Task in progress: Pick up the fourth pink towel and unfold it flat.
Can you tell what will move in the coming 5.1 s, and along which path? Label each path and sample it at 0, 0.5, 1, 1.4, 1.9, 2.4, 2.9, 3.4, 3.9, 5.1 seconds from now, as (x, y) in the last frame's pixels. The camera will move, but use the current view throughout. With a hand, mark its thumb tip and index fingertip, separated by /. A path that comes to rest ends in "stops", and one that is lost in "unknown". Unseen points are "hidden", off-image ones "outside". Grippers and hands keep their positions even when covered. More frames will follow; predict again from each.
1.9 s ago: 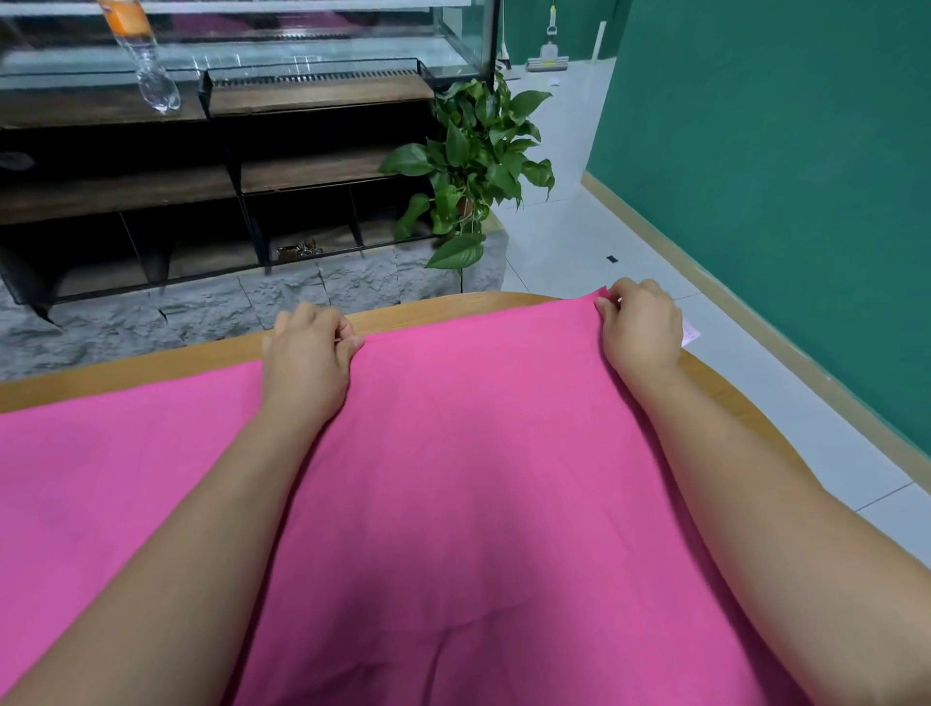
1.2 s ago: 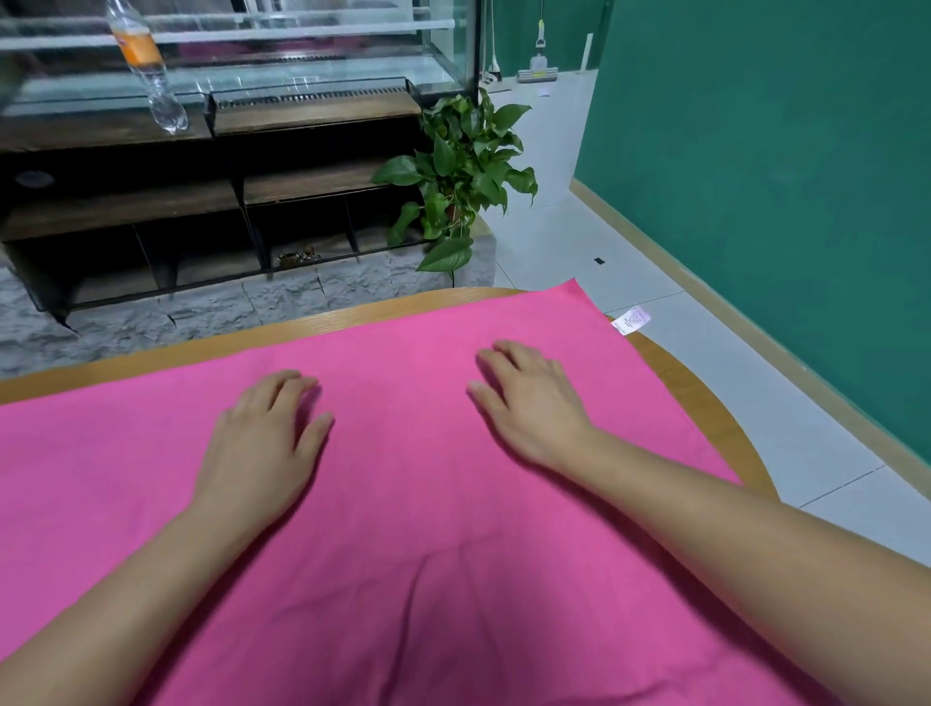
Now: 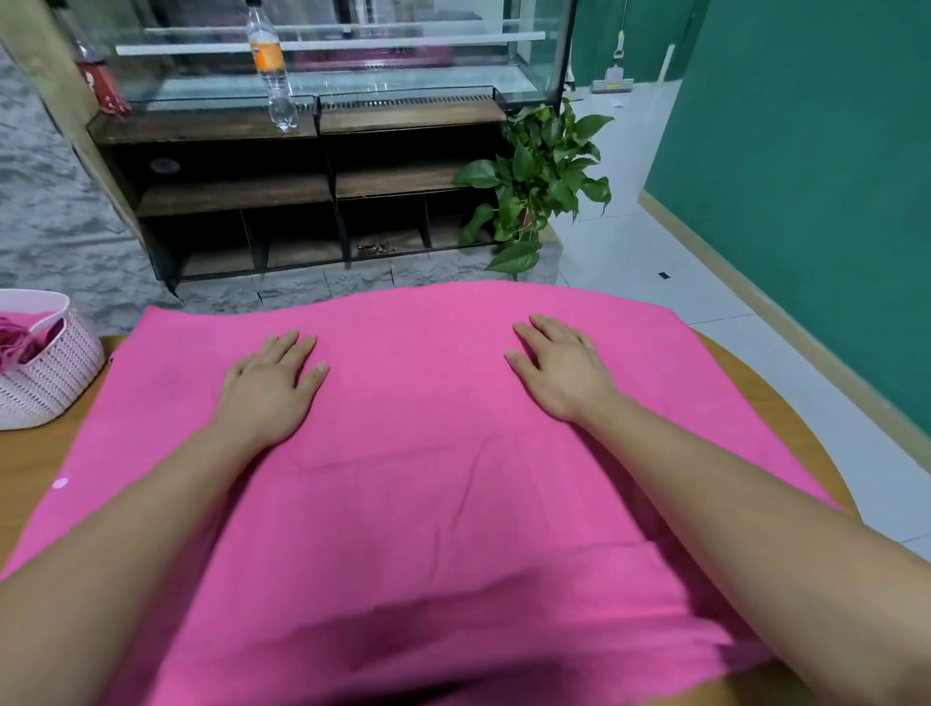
pink towel with hanging loop: (415, 466) (413, 462) (459, 465) (474, 473) (492, 493) (495, 513) (476, 550) (446, 547) (378, 538) (384, 564)
left hand: (323, 362)/(310, 337) (524, 439)/(514, 396) (652, 500)/(637, 447) (652, 496)/(639, 447) (654, 503)/(638, 450) (669, 569)/(652, 514) (476, 657)/(474, 616) outside/(102, 699) outside outside
right hand: (513, 349)/(520, 324) (702, 428)/(703, 398) (870, 562)/(877, 561) (924, 676)/outside outside outside (829, 664)/(825, 643) (483, 648)/(474, 640) (207, 692)/(198, 682) (96, 650)/(123, 656)

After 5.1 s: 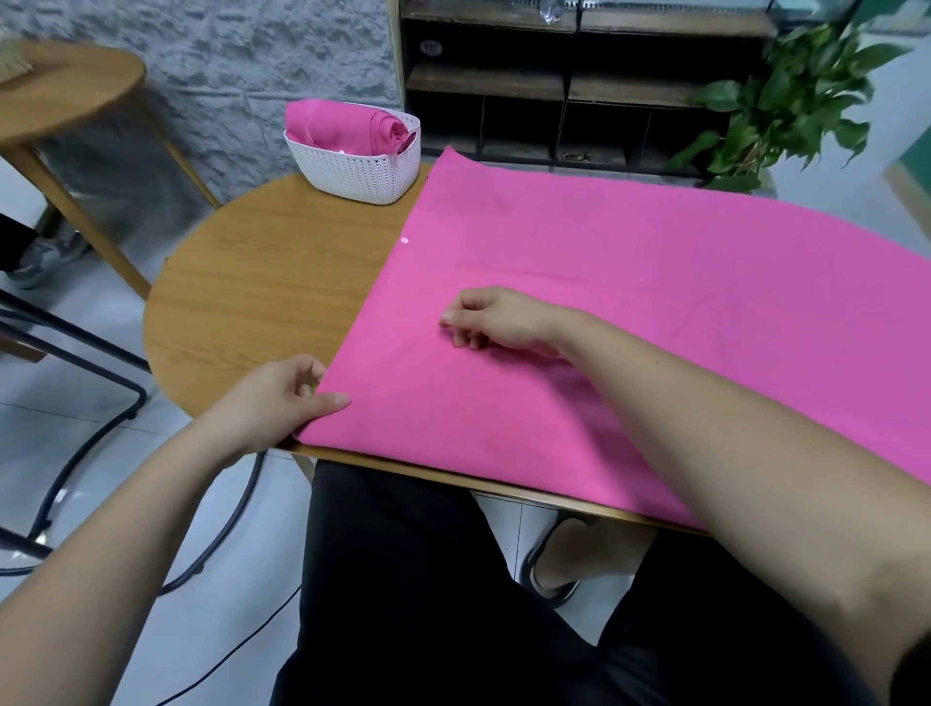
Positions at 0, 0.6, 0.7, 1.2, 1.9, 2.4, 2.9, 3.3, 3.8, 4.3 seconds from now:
pink towel with hanging loop: (640, 320) (651, 339) (671, 336) (665, 342) (669, 327) (679, 277) (656, 274) (650, 282) (656, 352) (662, 366)
left hand: (349, 398)/(330, 396) (481, 428)/(481, 397) (525, 453)/(522, 402) (523, 506)/(536, 412) (440, 431)/(473, 407) (467, 249)/(460, 253) (481, 235)/(473, 238) (464, 257)/(462, 249) (448, 326)/(456, 313) (436, 331)/(430, 330)
right hand: (449, 317)/(452, 332) (602, 413)/(590, 405) (626, 447)/(618, 423) (663, 525)/(668, 452) (759, 489)/(723, 452) (772, 289)/(769, 296) (709, 264)/(718, 273) (715, 284)/(720, 285) (738, 371)/(740, 359) (763, 375)/(766, 381)

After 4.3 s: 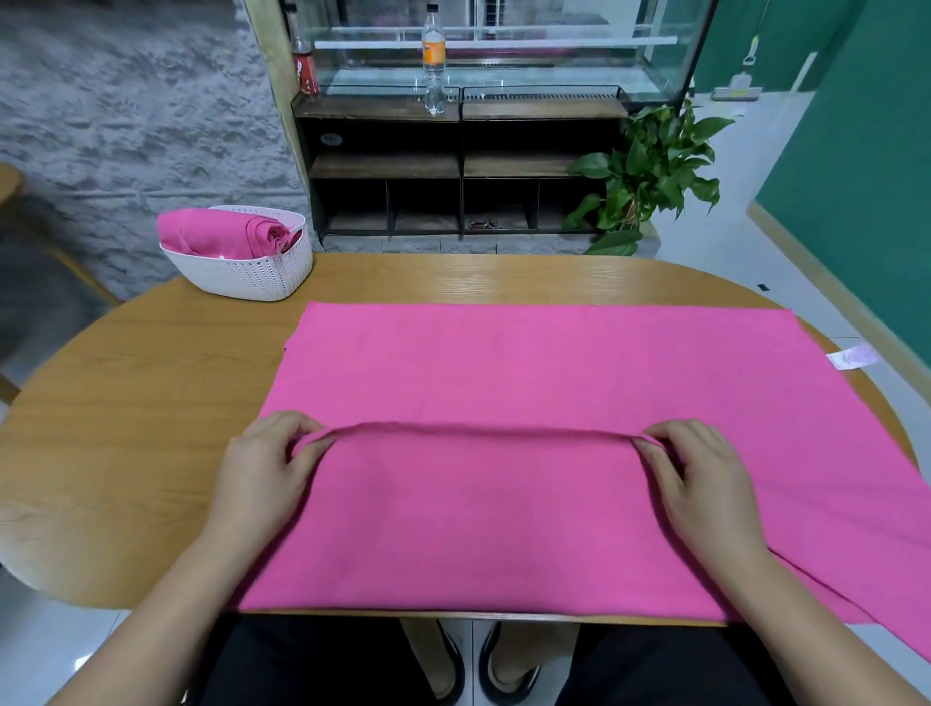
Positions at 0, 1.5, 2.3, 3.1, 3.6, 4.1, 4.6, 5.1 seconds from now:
pink towel with hanging loop: (553, 444) (537, 449) (542, 471) (540, 455) stops
left hand: (326, 438)/(318, 438) (321, 363)/(318, 363) (313, 358)/(311, 360) (305, 353)/(303, 354) (286, 356)/(301, 347) (439, 327)/(443, 325) (605, 348)/(608, 341) (606, 349)/(606, 346)
right hand: (645, 441)/(650, 444) (614, 360)/(625, 370) (621, 378)/(630, 386) (617, 345)/(631, 350) (619, 343)/(630, 348) (619, 342)/(632, 350) (620, 343)/(633, 348) (766, 377)/(760, 380)

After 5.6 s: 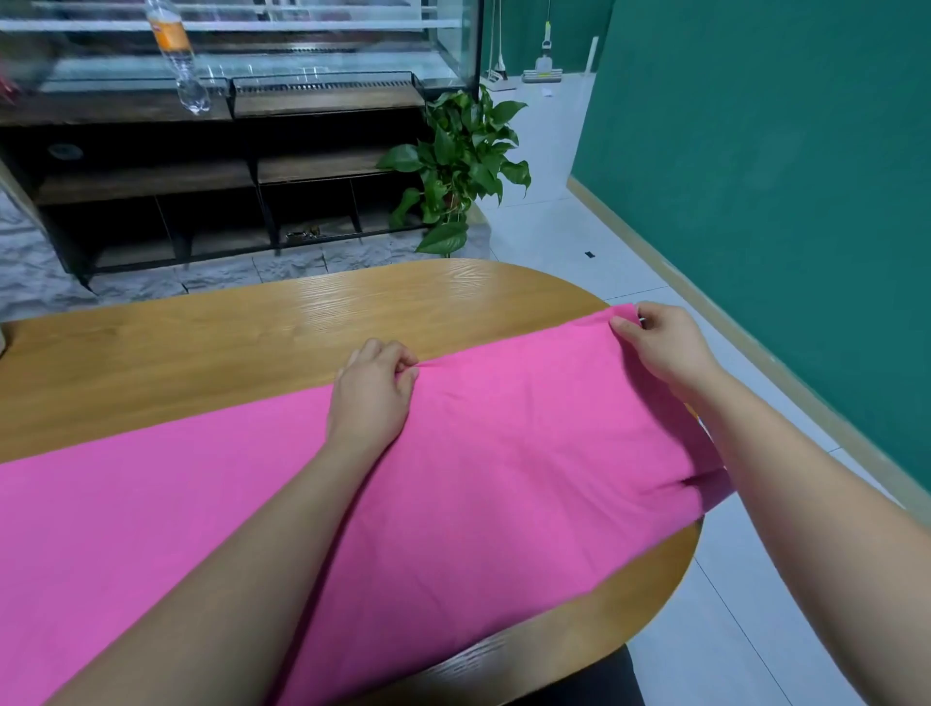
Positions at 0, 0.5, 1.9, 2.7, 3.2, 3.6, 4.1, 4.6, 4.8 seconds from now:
pink towel with hanging loop: (371, 509) (359, 501) (358, 487) (354, 492) (353, 495) (347, 488) (347, 494) (349, 488) (367, 491)
left hand: (412, 375)/(413, 369) (396, 368)/(389, 373) (332, 392)/(329, 374) (377, 411)/(372, 372) (373, 412)/(369, 373) (362, 410)/(358, 379) (376, 415)/(365, 376) (172, 465)/(161, 420) (64, 486)/(44, 450)
right hand: (617, 323)/(627, 342) (597, 317)/(596, 324) (474, 388)/(481, 361) (539, 336)/(563, 318) (556, 437)/(563, 387) (601, 419)/(635, 382) (370, 385)/(381, 349) (359, 392)/(371, 354) (359, 393)/(372, 353)

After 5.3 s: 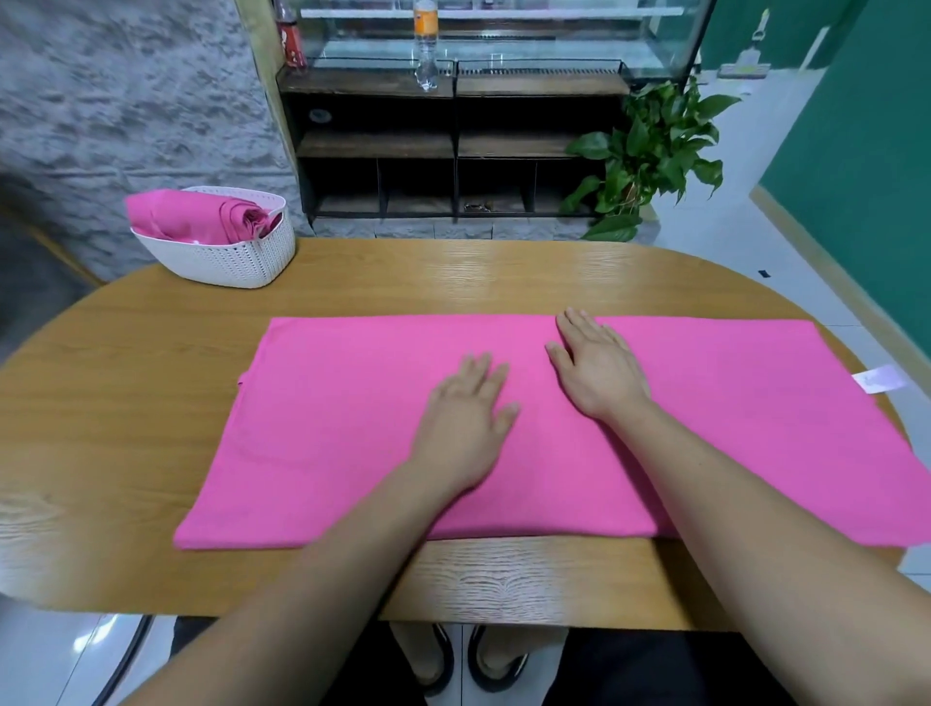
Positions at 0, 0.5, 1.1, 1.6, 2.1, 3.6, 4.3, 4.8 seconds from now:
pink towel with hanging loop: (545, 422) (542, 426) (524, 422) (491, 417) (492, 418) (499, 423) (537, 438) (541, 464)
left hand: (513, 402)/(501, 362) (440, 442)/(432, 396) (238, 395)/(253, 375) (236, 389)/(248, 370) (242, 386)/(239, 379) (184, 379)/(192, 350) (353, 524)/(362, 444) (373, 608)/(387, 493)
right hand: (555, 341)/(565, 313) (553, 342)/(563, 314) (442, 349)/(442, 332) (340, 360)/(347, 357) (345, 360)/(353, 360) (348, 394)/(351, 386) (500, 530)/(491, 451) (501, 633)/(482, 509)

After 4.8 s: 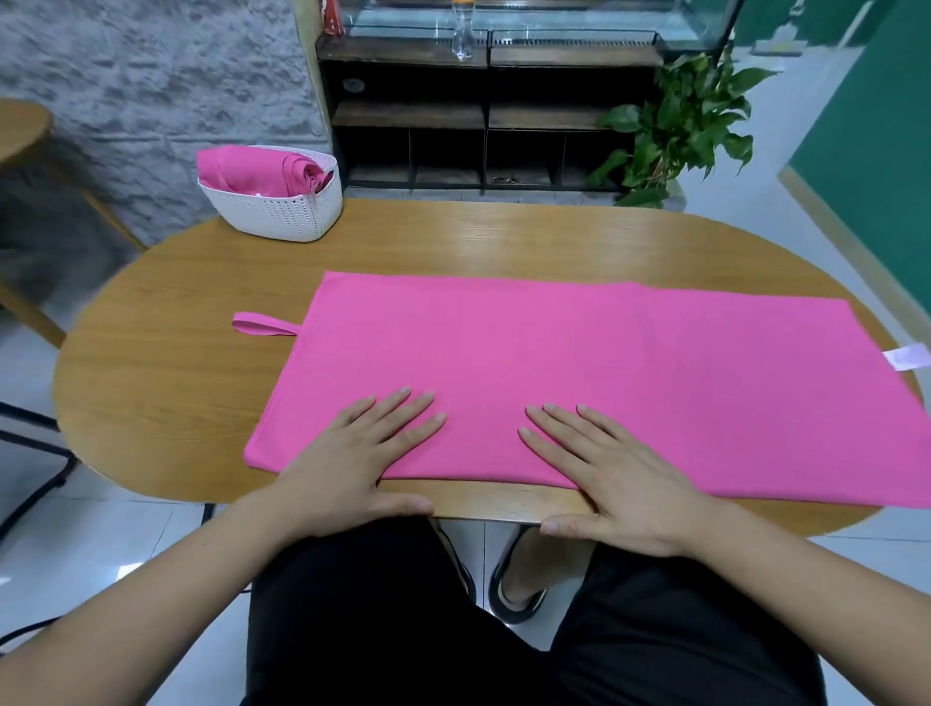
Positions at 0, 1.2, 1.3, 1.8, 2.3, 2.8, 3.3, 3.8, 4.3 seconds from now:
pink towel with hanging loop: (582, 386) (585, 364) (583, 349) (573, 336) (573, 356) (569, 344) stops
left hand: (432, 502)/(442, 411) (392, 332)/(382, 340) (395, 303)/(376, 316) (385, 304)/(377, 302) (378, 321)/(374, 321) (357, 316)/(351, 317) (308, 307)/(301, 312) (392, 298)/(390, 298) (536, 304)/(523, 301)
right hand: (544, 523)/(527, 425) (609, 348)/(630, 356) (601, 315)/(617, 319) (580, 305)/(593, 308) (589, 311)/(598, 320) (565, 299)/(579, 307) (564, 298)/(581, 309) (564, 300)/(580, 308) (595, 301)/(617, 302)

